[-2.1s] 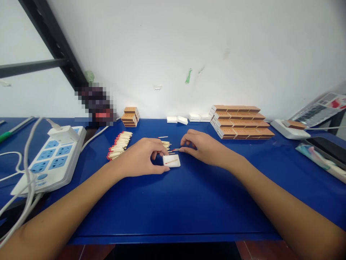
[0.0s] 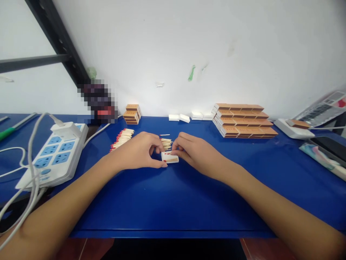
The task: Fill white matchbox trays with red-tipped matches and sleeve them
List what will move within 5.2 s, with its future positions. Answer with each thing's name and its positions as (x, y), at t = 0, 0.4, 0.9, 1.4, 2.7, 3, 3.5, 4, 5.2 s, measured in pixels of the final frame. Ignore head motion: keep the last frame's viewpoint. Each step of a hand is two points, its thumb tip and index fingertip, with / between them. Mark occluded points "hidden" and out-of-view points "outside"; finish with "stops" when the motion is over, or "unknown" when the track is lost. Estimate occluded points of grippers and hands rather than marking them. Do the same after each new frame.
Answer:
white matchbox tray: (170, 157) (169, 156) (165, 159) (164, 160) (161, 164) (161, 163) stops
left hand: (167, 167)/(161, 158) (166, 165)/(161, 155) (165, 167)/(161, 159) (163, 168)/(159, 160) (158, 175)/(152, 165) (158, 174)/(152, 164) stops
right hand: (174, 151)/(175, 153) (173, 148)/(174, 151) (165, 161)/(168, 164) (164, 163)/(166, 166) (165, 151)/(165, 152) (167, 150)/(169, 152) (165, 154)/(167, 157) (169, 150)/(167, 150) (169, 149)/(166, 150)

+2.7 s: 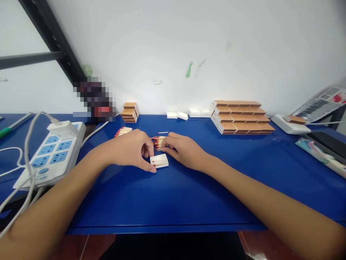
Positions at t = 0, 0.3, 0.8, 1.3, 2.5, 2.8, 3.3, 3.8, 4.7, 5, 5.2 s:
right hand: (164, 148)/(163, 150) (165, 148)/(167, 149) (163, 151)/(165, 154) (167, 147)/(166, 148) (167, 147)/(164, 148) (166, 148)/(166, 149) (163, 152)/(164, 154) (167, 146)/(167, 147) (169, 145)/(167, 146) (169, 146)/(170, 147) (169, 146)/(170, 146)

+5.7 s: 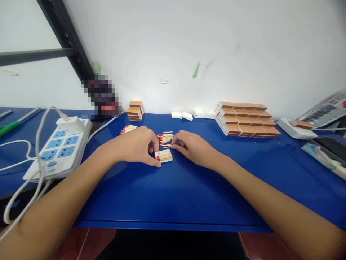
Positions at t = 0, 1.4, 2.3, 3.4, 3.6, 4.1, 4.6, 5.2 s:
left hand: (160, 166)/(155, 158) (160, 166)/(155, 158) (161, 166)/(155, 157) (160, 166)/(156, 158) (160, 166)/(156, 158) (160, 166)/(155, 157) (162, 166)/(156, 156) (161, 159)/(159, 151)
right hand: (173, 146)/(174, 146) (176, 146)/(178, 148) (178, 144)/(178, 146) (171, 145)/(171, 145) (171, 145)/(171, 145) (175, 142)/(175, 145) (172, 153)/(171, 154) (174, 153)/(173, 154)

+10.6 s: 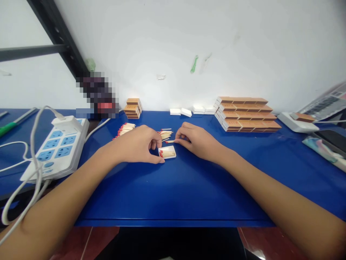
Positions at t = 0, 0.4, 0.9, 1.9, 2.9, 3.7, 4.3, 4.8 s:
few red-tipped matches: (171, 142) (172, 143) (172, 143) (167, 151) hidden hidden hidden hidden
right hand: (176, 140)/(178, 142) (178, 140)/(179, 143) (178, 144)/(180, 145) (175, 149)/(175, 151) (177, 139)/(178, 141) (169, 142)/(166, 142) (173, 142)/(174, 143) (175, 140)/(177, 142)

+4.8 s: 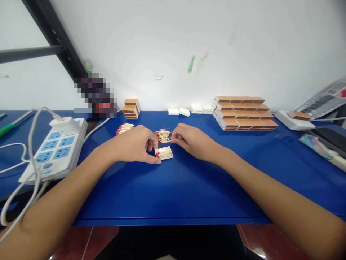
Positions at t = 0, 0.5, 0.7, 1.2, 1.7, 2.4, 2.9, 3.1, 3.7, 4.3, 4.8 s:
right hand: (173, 139)/(175, 142) (175, 139)/(174, 139) (173, 140)/(174, 141) (168, 142)/(170, 143) (170, 140)/(171, 142) (172, 139)/(173, 140) (169, 139)/(168, 141) (169, 139)/(169, 140) (170, 139)/(171, 142) (170, 140)/(168, 142) (165, 141)/(164, 142)

